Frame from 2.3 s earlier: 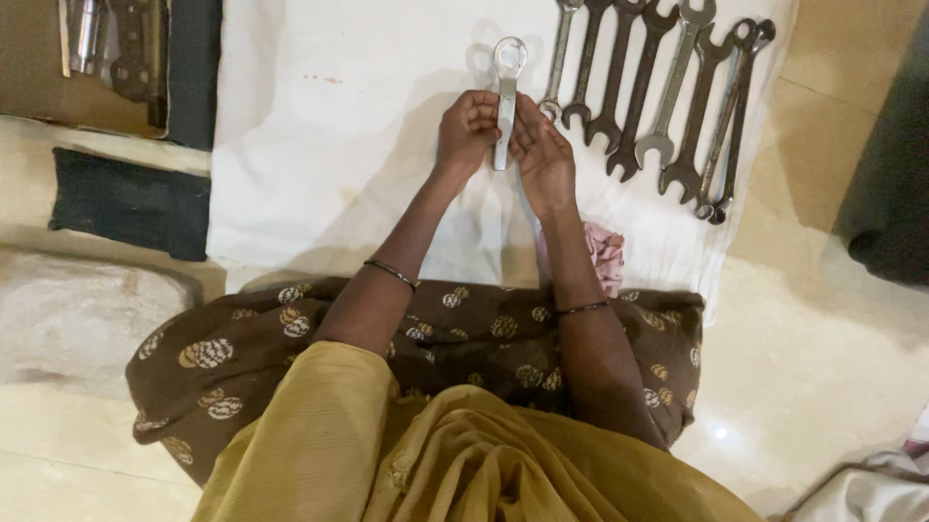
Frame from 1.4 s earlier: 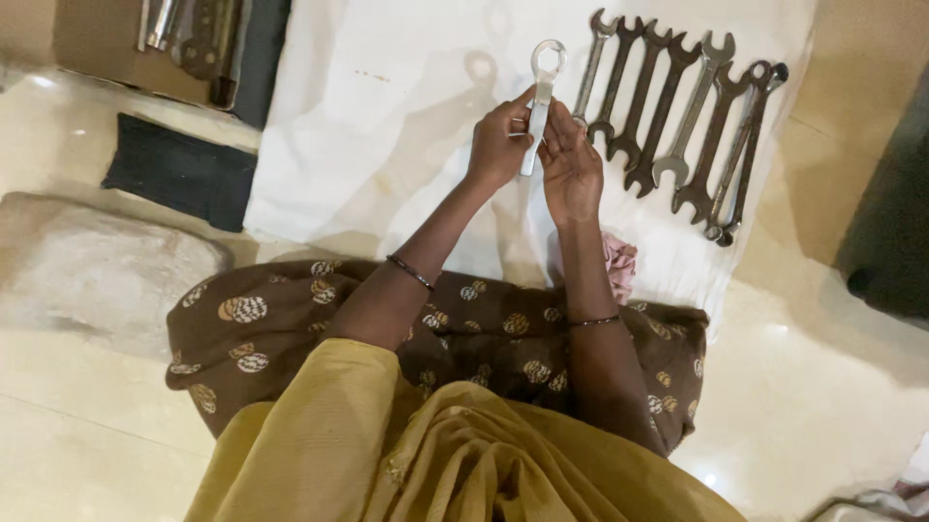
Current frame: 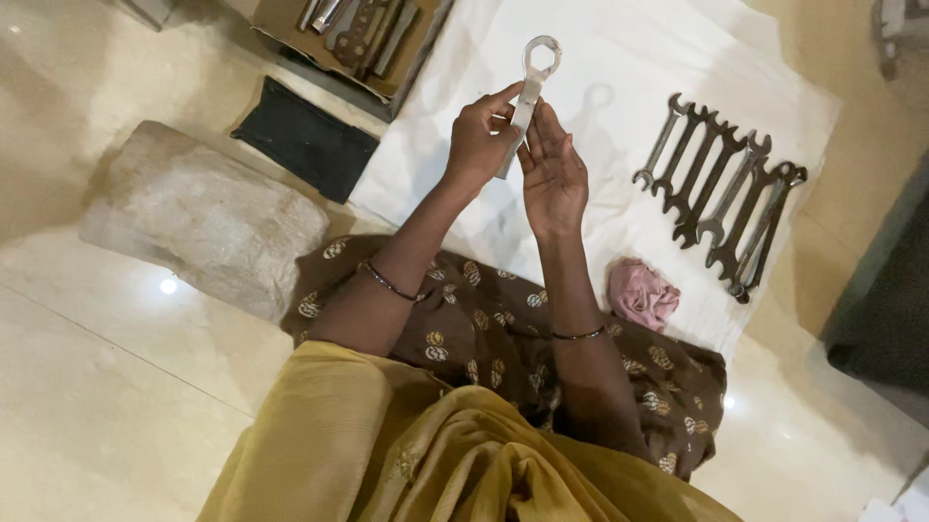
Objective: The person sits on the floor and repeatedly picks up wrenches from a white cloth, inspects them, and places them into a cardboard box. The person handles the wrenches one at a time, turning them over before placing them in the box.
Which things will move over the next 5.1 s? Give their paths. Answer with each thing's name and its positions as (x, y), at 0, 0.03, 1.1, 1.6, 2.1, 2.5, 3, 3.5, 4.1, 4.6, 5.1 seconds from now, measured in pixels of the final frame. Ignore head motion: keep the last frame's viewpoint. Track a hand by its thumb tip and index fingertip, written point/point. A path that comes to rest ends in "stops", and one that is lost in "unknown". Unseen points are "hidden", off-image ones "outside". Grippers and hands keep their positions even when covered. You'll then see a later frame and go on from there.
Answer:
silver ring spanner with flat handle: (524, 107) (523, 104) outside (365, 5) (370, 5) (394, 10) (404, 13) (403, 13) (403, 47) stops
left hand: (516, 131)/(523, 82) (515, 128)/(521, 79) (369, 17)/outside (380, 45)/(385, 1) (382, 36)/(383, 7) (404, 38)/(410, 27) (398, 40)/(410, 41) (402, 40)/(417, 57) (371, 15)/(393, 34) outside (496, 64)/(554, 64)
right hand: (574, 137)/(546, 107) (572, 133)/(545, 103) (421, 20)/outside (406, 19)/(381, 13) (398, 12)/(377, 7) (404, 23)/(399, 18) (405, 10)/(394, 36) (409, 10)/(388, 32) (425, 14)/(405, 38) (485, 24)/outside (643, 150)/(584, 100)

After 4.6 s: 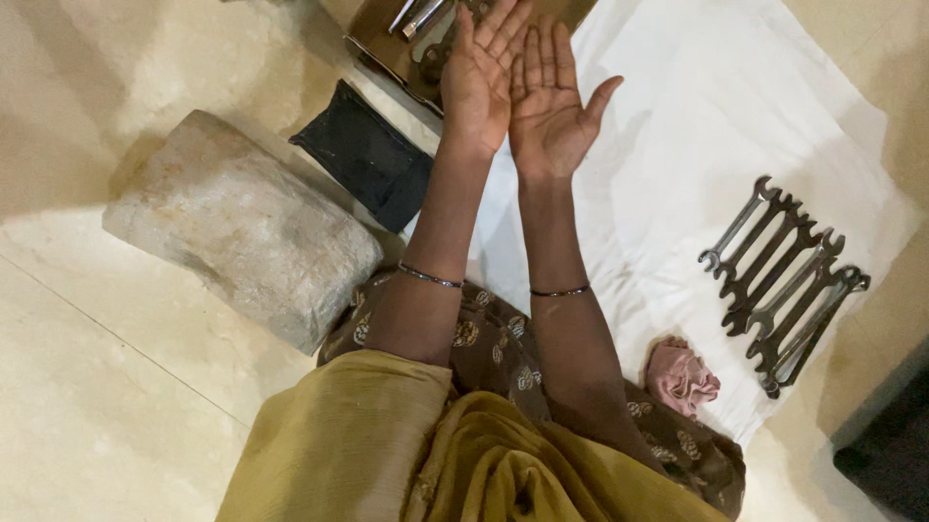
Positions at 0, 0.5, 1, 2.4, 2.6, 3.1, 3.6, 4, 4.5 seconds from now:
small shiny open-ended wrench: (736, 225) (736, 225) (736, 225) (692, 245) (684, 253) (676, 256) (667, 266) (668, 267) (654, 261)
left hand: (456, 16)/outside (632, 132)/(684, 137) (692, 291)/(693, 291) (675, 267)/(662, 245) (669, 269)/(653, 253) (668, 257)/(651, 246) (661, 262)/(652, 277) (657, 261)/(648, 278) (639, 245)/(637, 257)
right hand: (623, 80)/(558, 26) (761, 252)/(708, 183) (739, 365)/(700, 308) (716, 299)/(691, 266) (695, 284)/(666, 264) (699, 291)/(670, 265) (701, 296)/(663, 268) (702, 300)/(666, 268) (692, 295)/(655, 266)

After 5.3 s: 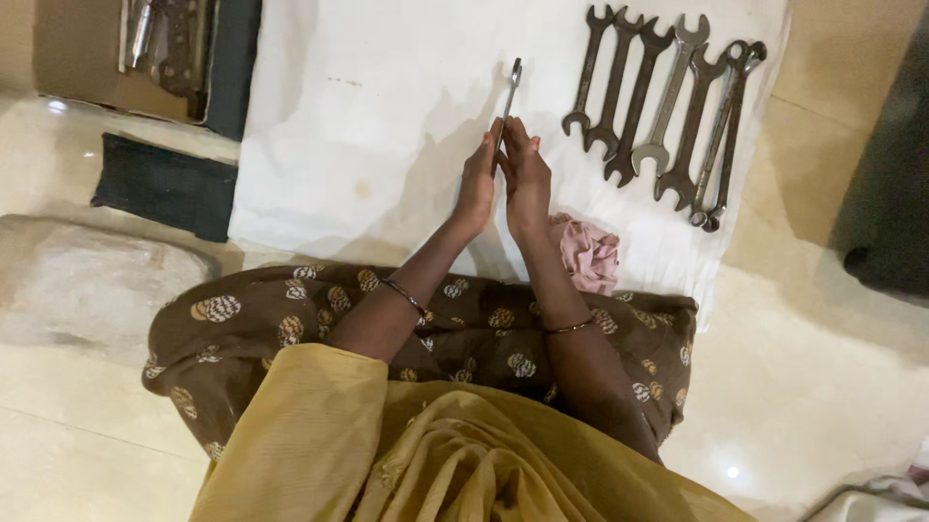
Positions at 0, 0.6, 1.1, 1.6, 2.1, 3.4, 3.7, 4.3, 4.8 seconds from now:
small shiny open-ended wrench: (507, 116) (493, 132) (441, 123) (262, 51) outside outside outside outside outside
left hand: (486, 136)/(500, 120) (484, 179)/(484, 136) (441, 140)/(445, 129) (295, 66)/(296, 52) (152, 35)/(133, 6) (87, 15)/(114, 2) (69, 31)/(108, 18) (56, 41)/(95, 27) (49, 37)/(99, 22)
right hand: (537, 141)/(516, 123) (499, 151)/(498, 132) (459, 131)/(459, 109) (320, 54)/(314, 30) outside outside outside outside outside

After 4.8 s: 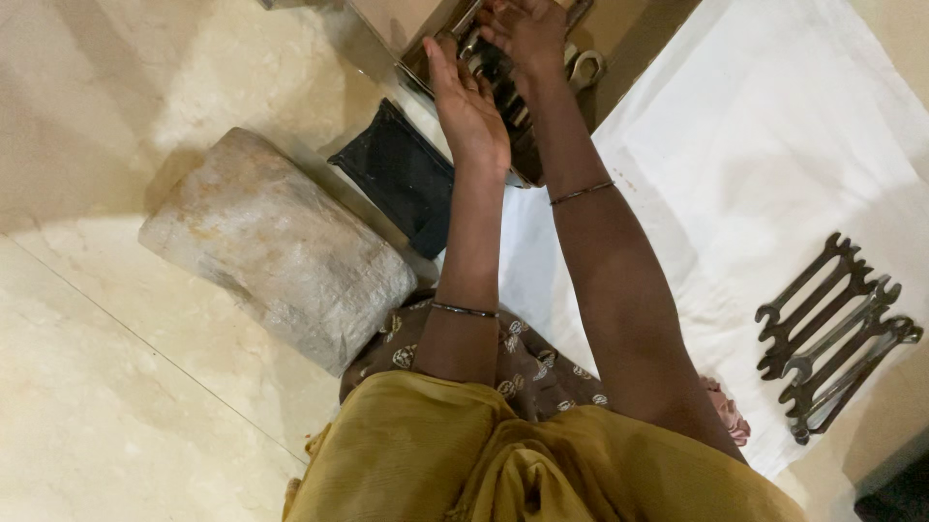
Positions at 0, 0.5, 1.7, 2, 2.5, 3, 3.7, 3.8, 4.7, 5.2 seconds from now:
small dark open-ended wrench: (800, 278) (800, 278) (800, 278) (800, 278) (800, 278) (779, 303) (766, 322) (765, 321) (752, 317) (733, 311)
left hand: (430, 56)/(436, 38) (426, 60)/(437, 32) (723, 341)/(700, 315) (718, 335)/(698, 313) (708, 313)/(711, 289) (679, 321)/(707, 306) (671, 325)/(693, 318) (671, 325)/(693, 314) (667, 314)/(676, 308) (656, 313)/(657, 305)
right hand: (502, 1)/outside (512, 13)/outside (729, 351)/(728, 328) (726, 352)/(734, 332) (731, 329)/(730, 313) (717, 324)/(720, 308) (693, 314)/(699, 299) stops

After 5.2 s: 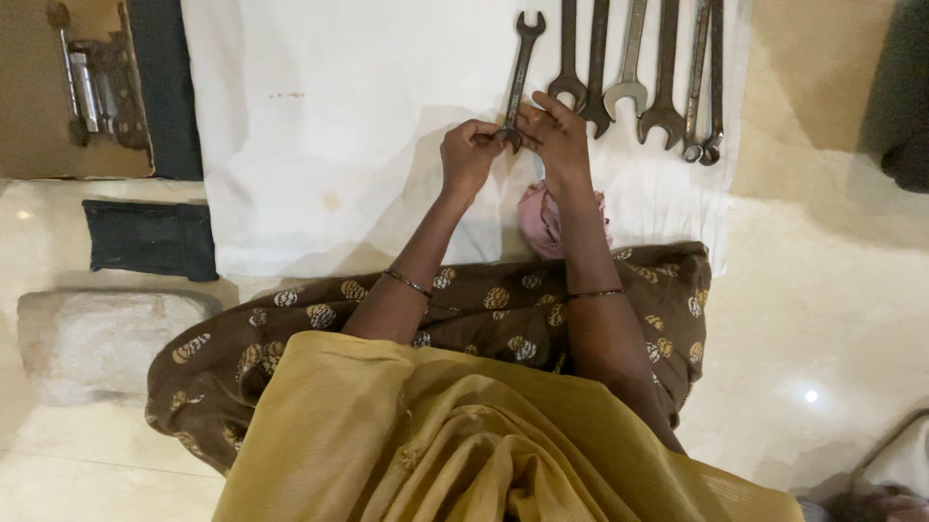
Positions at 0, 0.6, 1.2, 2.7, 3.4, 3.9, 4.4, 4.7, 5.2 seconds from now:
small dark open-ended wrench: (520, 81) (510, 118) (450, 148) (235, 10) (69, 26) (37, 31) (109, 40) (124, 43) (127, 53)
left hand: (502, 142)/(499, 133) (502, 178)/(496, 167) (447, 217)/(447, 198) (296, 85)/(291, 70) (138, 98)/(115, 79) (125, 82)/(84, 62) (158, 58)/(115, 59) (162, 50)/(122, 56) (169, 45)/(137, 50)
right hand: (536, 117)/(536, 96) (521, 125)/(520, 109) (464, 154)/(465, 141) (276, 14)/outside outside unknown

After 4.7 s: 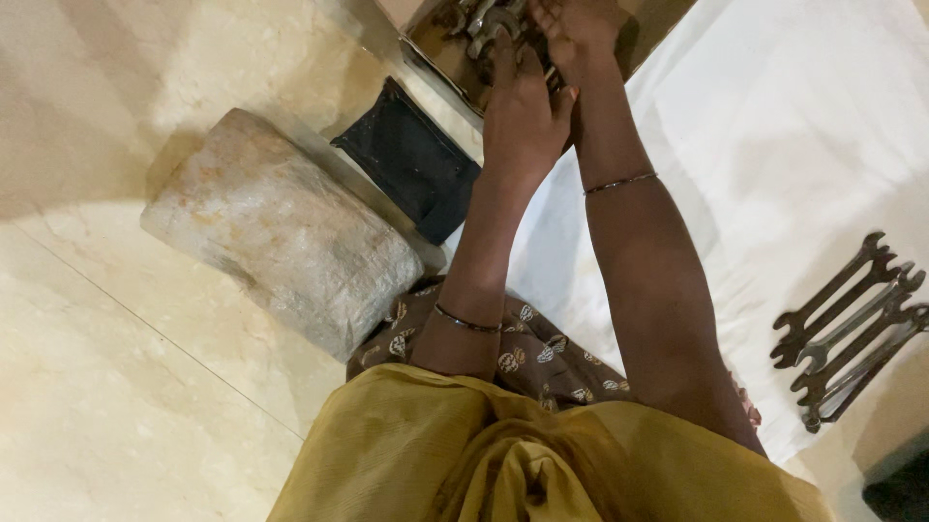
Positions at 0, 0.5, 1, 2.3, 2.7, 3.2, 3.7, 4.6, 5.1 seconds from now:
left hand: (572, 89)/(526, 47) (574, 87)/(536, 51) (573, 88)/(524, 37) (583, 83)/(527, 34) (590, 81)/(530, 40) (595, 79)/(523, 39) (596, 76)/(513, 25) (520, 32)/(520, 4) (536, 37)/(573, 40)
right hand: outside outside outside/(533, 10) (517, 29)/(522, 34) (513, 35)/(518, 37) (533, 17)/(525, 16) (514, 13)/(517, 2) (549, 32)/(536, 18) (592, 75)/(586, 55)

